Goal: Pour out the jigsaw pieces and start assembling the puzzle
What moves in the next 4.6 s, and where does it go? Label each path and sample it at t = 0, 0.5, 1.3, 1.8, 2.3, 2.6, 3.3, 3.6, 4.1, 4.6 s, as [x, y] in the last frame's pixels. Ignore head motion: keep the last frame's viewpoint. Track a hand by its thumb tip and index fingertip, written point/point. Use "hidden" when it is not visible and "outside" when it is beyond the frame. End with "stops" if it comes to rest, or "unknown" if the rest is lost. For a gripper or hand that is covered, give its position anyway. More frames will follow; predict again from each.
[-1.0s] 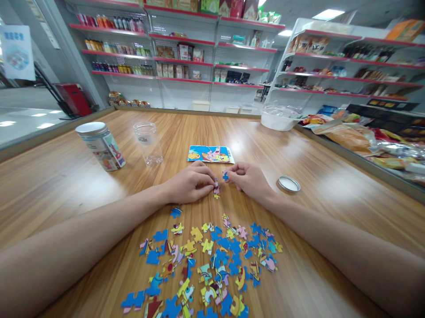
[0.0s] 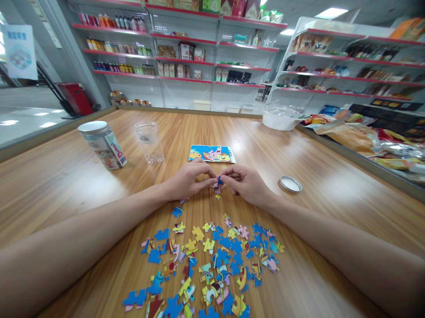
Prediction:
blue jigsaw piece with pink edge: [220, 180] [219, 180] [213, 180] [210, 186] [211, 187] [212, 187] [211, 186] [212, 188] [211, 188] hidden
left hand: [216, 181]/[214, 181] [217, 182]/[215, 181] [214, 175]/[213, 177] [209, 179]/[215, 187] [210, 186]/[210, 182] [209, 184]/[210, 182] [200, 178]/[210, 181] [201, 180]/[213, 187] [197, 182]/[217, 191] [199, 182]/[216, 192]
right hand: [220, 178]/[219, 180] [219, 178]/[219, 180] [218, 179]/[218, 183] [222, 182]/[221, 186] [219, 187]/[215, 187] [218, 188]/[213, 189] [223, 182]/[218, 180] stops

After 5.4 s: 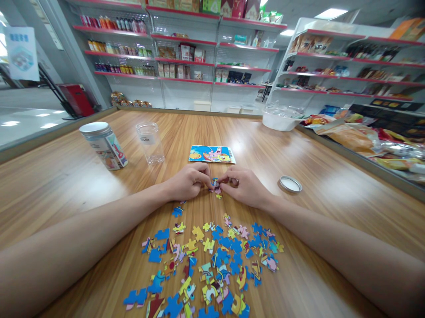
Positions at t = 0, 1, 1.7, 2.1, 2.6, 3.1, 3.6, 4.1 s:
blue jigsaw piece with thin stripe: [222, 256] [222, 256] [222, 256] [222, 256] [219, 255] [219, 220] [216, 207] [216, 210]
right hand: [223, 185]/[218, 184] [215, 222]/[211, 222] [217, 237]/[209, 220] [218, 267]/[209, 248] [222, 267]/[212, 249] [218, 225]/[222, 217] [214, 206]/[217, 205] [217, 202]/[226, 211]

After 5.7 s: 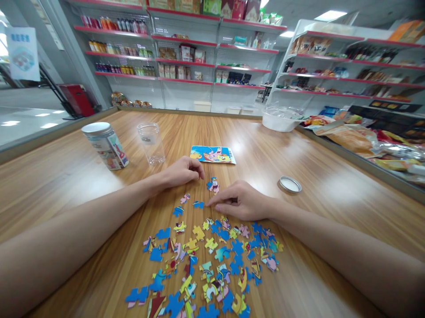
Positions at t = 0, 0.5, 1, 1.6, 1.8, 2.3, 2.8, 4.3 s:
pink jigsaw piece: [244, 231] [244, 231] [244, 231] [243, 232] [239, 229] [239, 228] [224, 188] [222, 185]
left hand: [197, 178]/[203, 181] [200, 175]/[208, 182] [196, 180]/[216, 189] [196, 181]/[216, 190] [198, 181]/[216, 190] [198, 181]/[216, 190] stops
right hand: [217, 210]/[207, 207] [222, 183]/[217, 187] [223, 189]/[217, 191] [244, 243]/[235, 226] [239, 238]/[237, 227] [242, 242]/[238, 227] [221, 188]/[228, 188] [220, 183]/[218, 179]

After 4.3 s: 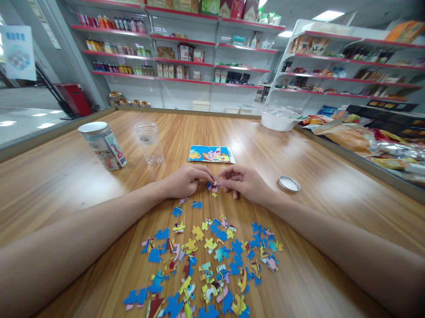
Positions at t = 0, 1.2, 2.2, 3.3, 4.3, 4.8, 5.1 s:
pink jigsaw piece: [221, 185] [227, 204] [236, 213] stops
right hand: [219, 183]/[217, 179] [226, 209]/[221, 207] [276, 252]/[275, 236] [215, 274]/[212, 272] outside/[221, 297] [225, 315]/[219, 294] [224, 309]/[218, 290]

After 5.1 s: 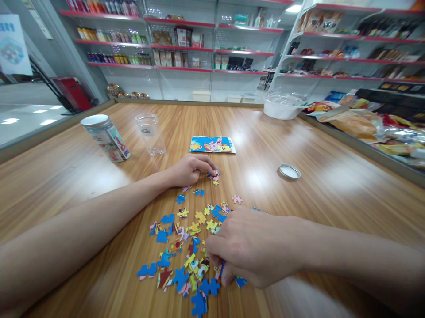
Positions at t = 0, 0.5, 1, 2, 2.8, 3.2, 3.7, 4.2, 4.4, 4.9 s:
blue and pink jigsaw piece: [220, 269] [223, 178] [231, 169] [221, 170] [222, 169] stops
right hand: [225, 280]/[220, 265] [223, 178]/[219, 181] [229, 172]/[229, 171] [225, 170]/[221, 169] [231, 169]/[222, 160] [231, 170]/[221, 170] [228, 171]/[217, 170] [228, 171]/[220, 171] [230, 169]/[221, 170] [231, 168]/[223, 169]

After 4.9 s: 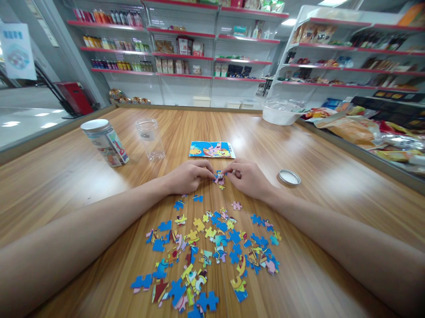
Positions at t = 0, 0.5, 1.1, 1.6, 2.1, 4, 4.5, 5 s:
right hand: [231, 174]/[223, 175] [231, 174]/[225, 175] [231, 174]/[226, 177] [230, 174]/[226, 176] [232, 176]/[226, 166] [229, 180]/[222, 181] stops

